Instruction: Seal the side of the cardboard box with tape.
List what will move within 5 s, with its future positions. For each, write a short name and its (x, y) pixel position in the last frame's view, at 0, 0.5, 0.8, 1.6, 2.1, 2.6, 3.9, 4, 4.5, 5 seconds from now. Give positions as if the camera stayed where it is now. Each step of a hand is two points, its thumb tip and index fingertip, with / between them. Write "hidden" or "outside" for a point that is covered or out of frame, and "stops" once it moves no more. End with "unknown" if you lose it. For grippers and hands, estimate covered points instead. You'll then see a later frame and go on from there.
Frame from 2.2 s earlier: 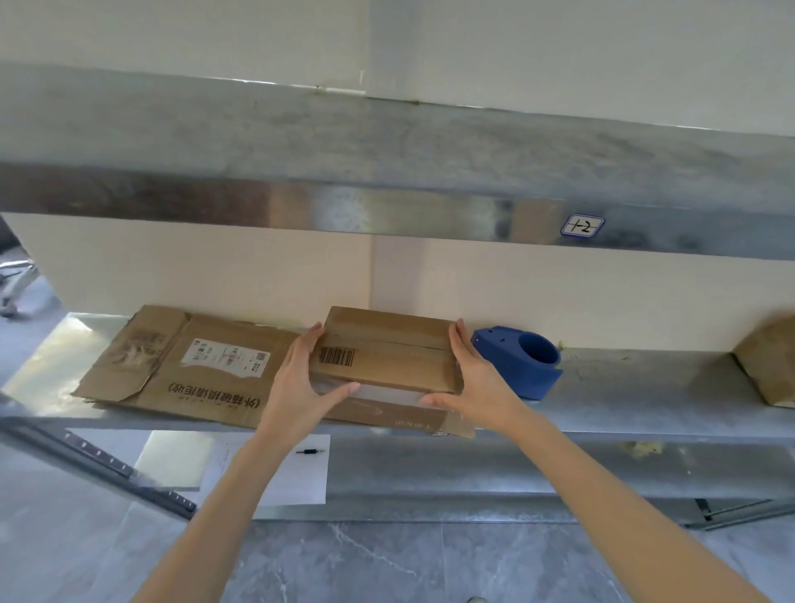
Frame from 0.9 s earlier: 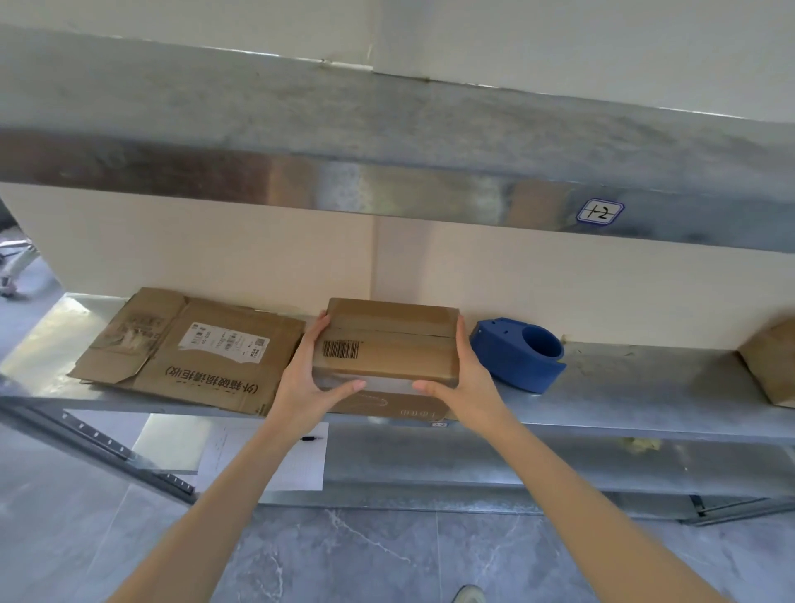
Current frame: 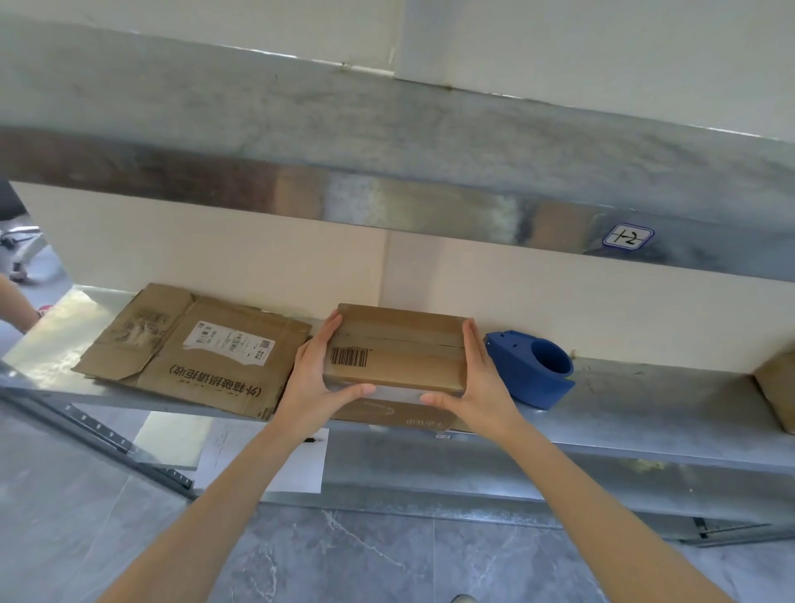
small cardboard box with barcode: (397, 362) (403, 391) (370, 407) (261, 480) (497, 435) (550, 413) (567, 391) stops
blue tape dispenser: (530, 368) (530, 368) (530, 368) (530, 368) (530, 368) (530, 368) (519, 376) (510, 373) (509, 365) (512, 360)
left hand: (374, 386)/(341, 312) (351, 427)/(341, 318) (332, 449)/(305, 333) (324, 463)/(212, 391) (416, 425)/(360, 392) (464, 426)/(435, 402) (456, 401)/(422, 375) (462, 398)/(421, 370) (466, 397)/(429, 362) (450, 413)/(425, 376)
right hand: (416, 393)/(467, 315) (437, 405)/(470, 324) (426, 398)/(447, 326) (343, 405)/(370, 307) (435, 426)/(408, 342) (486, 401)/(456, 351) (514, 353)/(501, 334) (520, 365)/(508, 341) (519, 375)/(509, 342) (520, 366)/(521, 334)

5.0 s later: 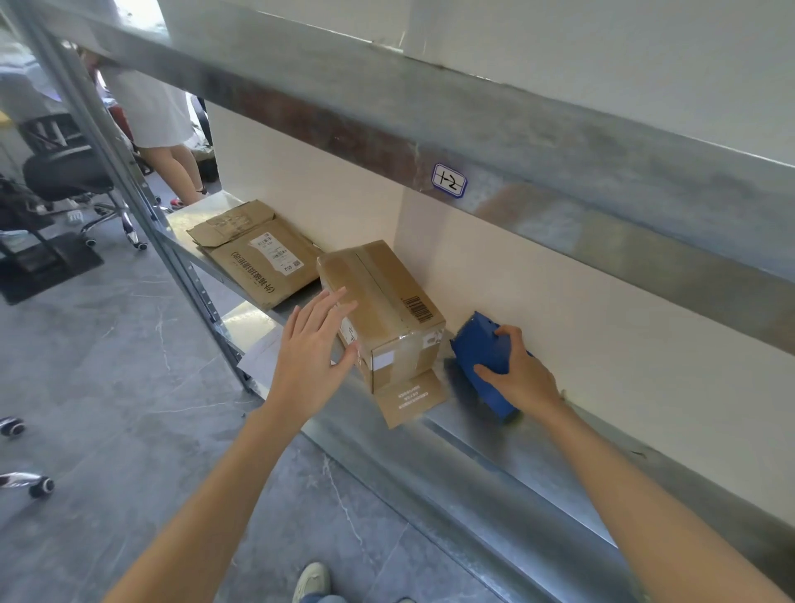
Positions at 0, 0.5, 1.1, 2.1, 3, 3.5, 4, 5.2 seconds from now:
small cardboard box with barcode: (383, 318) (383, 318) (383, 318) (383, 318) (383, 318) (377, 312) (369, 305) (348, 284)
blue tape dispenser: (486, 364) (491, 342) (455, 363) (459, 377) (481, 376) (477, 381) (484, 376) (487, 372)
left hand: (356, 341)/(354, 305) (392, 322)/(404, 295) (379, 346)/(424, 330) (379, 356)/(396, 340) (364, 352)/(373, 335) (361, 352)/(375, 338) (372, 353)/(380, 338) (375, 347)/(381, 323)
right hand: (478, 365)/(496, 337) (485, 371)/(496, 300) (455, 405)/(439, 340) (466, 402)/(447, 343) (483, 394)/(464, 337) (478, 399)/(461, 339) (479, 388)/(463, 330) (473, 377)/(464, 319)

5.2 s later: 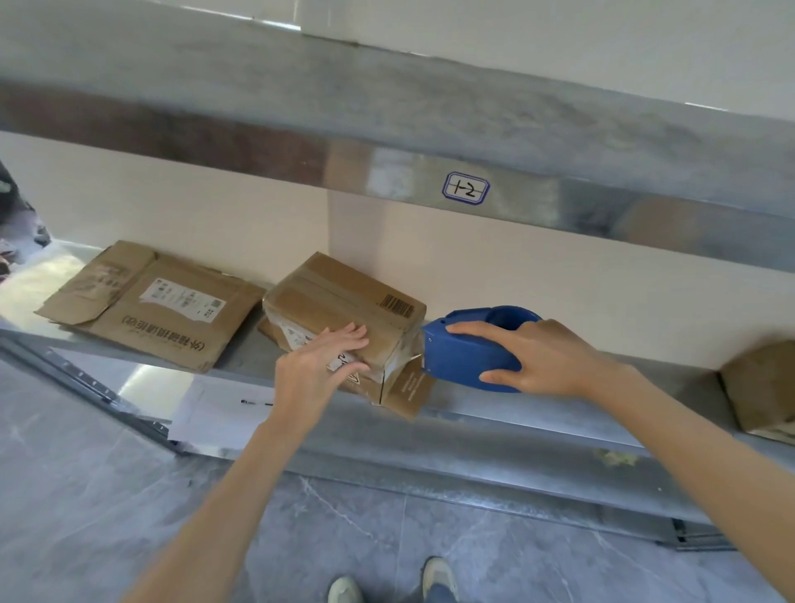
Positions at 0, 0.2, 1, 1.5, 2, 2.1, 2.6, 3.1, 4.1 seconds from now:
small cardboard box with barcode: (345, 323) (344, 321) (347, 319) (346, 333) (335, 342) (336, 341) (340, 336) (338, 334) (335, 330)
blue tape dispenser: (479, 348) (476, 345) (486, 330) (500, 340) (486, 342) (490, 336) (515, 304) (488, 303) (452, 334)
left hand: (366, 368)/(364, 341) (367, 373)/(363, 343) (394, 378)/(375, 332) (375, 383)/(368, 354) (360, 384)/(344, 366) (359, 384)/(343, 365) (360, 384)/(346, 360) (360, 383)/(345, 352) (358, 385)/(340, 333)
right hand: (480, 360)/(453, 309) (480, 358)/(451, 309) (480, 349)/(447, 305) (464, 362)/(426, 322) (439, 362)/(399, 324) (439, 362)/(402, 321) (477, 329)/(447, 285) (448, 324)/(421, 281) (435, 348)/(430, 304)

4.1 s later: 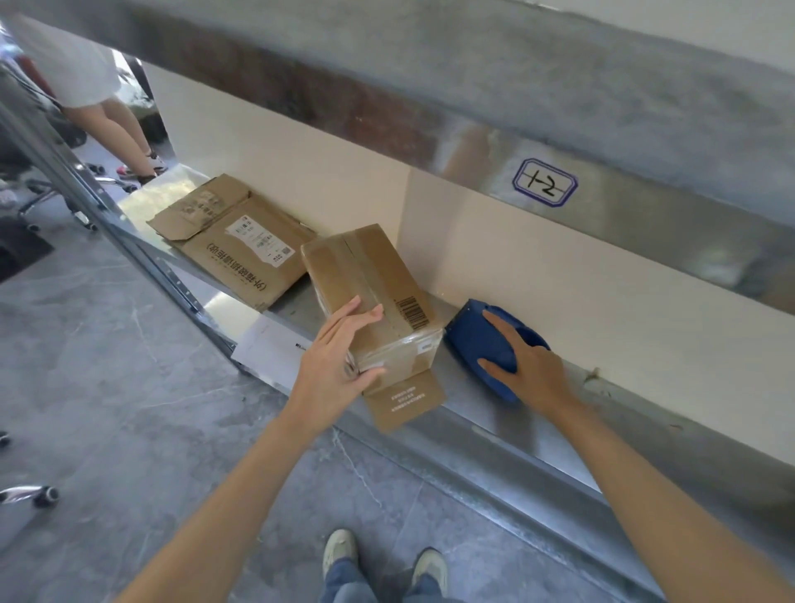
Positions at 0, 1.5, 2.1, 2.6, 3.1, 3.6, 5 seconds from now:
blue tape dispenser: (493, 351) (531, 382) stops
left hand: (387, 369)/(381, 312) (399, 355)/(380, 315) (387, 365)/(382, 309) (381, 350)/(379, 310) (365, 350)/(377, 311) (360, 354)/(377, 310) (351, 353)/(375, 313)
right hand: (482, 355)/(491, 307) (403, 348)/(403, 304) (422, 349)/(403, 304) (413, 337)/(403, 304) (419, 326)/(406, 307) (433, 327)/(408, 304) (432, 316)/(409, 303)

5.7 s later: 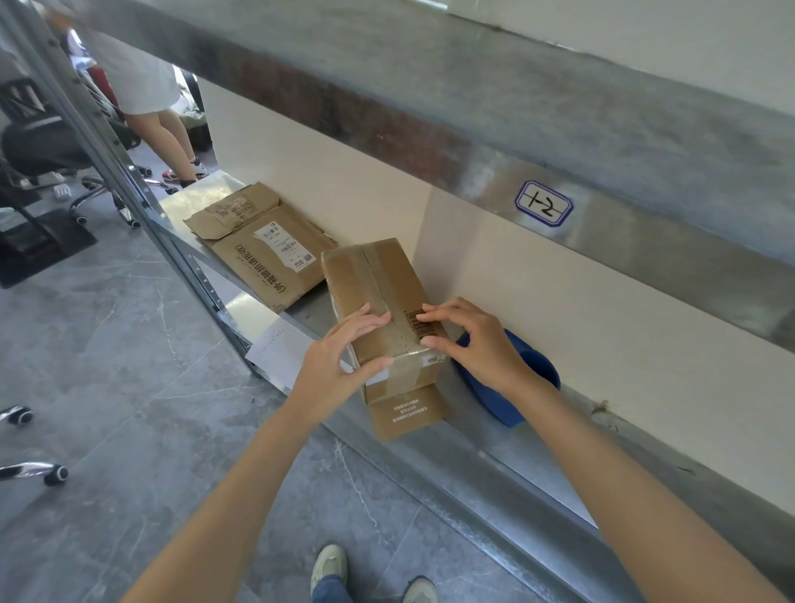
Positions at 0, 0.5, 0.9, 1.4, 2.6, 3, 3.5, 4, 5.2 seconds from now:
small cardboard box with barcode: (384, 321) (385, 321) (384, 321) (385, 321) (389, 330) (380, 322) (371, 315) (358, 303) (361, 300)
left hand: (393, 353)/(387, 319) (394, 372)/(391, 316) (381, 381)/(388, 318) (396, 365)/(388, 318) (366, 360)/(390, 320) (363, 339)/(380, 300) (340, 315)/(358, 254) (332, 315)/(326, 250) (324, 311)/(335, 245)
right hand: (426, 340)/(419, 317) (440, 359)/(421, 316) (440, 358)/(419, 314) (413, 357)/(418, 319) (433, 326)/(420, 321) (432, 329)/(422, 319) (423, 338)/(433, 319) (361, 341)/(440, 306) (370, 341)/(438, 294)

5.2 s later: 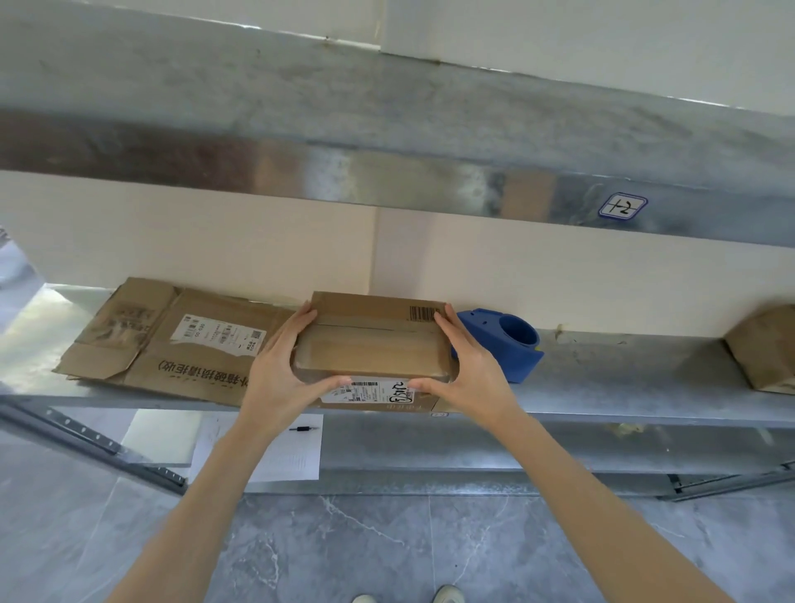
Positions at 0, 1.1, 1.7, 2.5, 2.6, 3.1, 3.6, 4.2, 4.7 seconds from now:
small cardboard box with barcode: (375, 348) (377, 355) (378, 357) (379, 355) (377, 354) (384, 350) (384, 354) (385, 356) (391, 370)
left hand: (352, 378)/(317, 308) (343, 388)/(313, 343) (343, 389)/(312, 345) (334, 416)/(298, 384) (336, 420)/(301, 389) (339, 421)/(308, 362) (339, 406)/(308, 352) (337, 404)/(299, 347) (351, 434)/(309, 350)
right hand: (406, 381)/(436, 307) (426, 387)/(437, 351) (434, 383)/(441, 350) (441, 408)/(465, 355) (437, 418)/(457, 365) (439, 418)/(464, 355) (445, 414)/(463, 346) (456, 394)/(474, 338) (466, 346)/(475, 335)

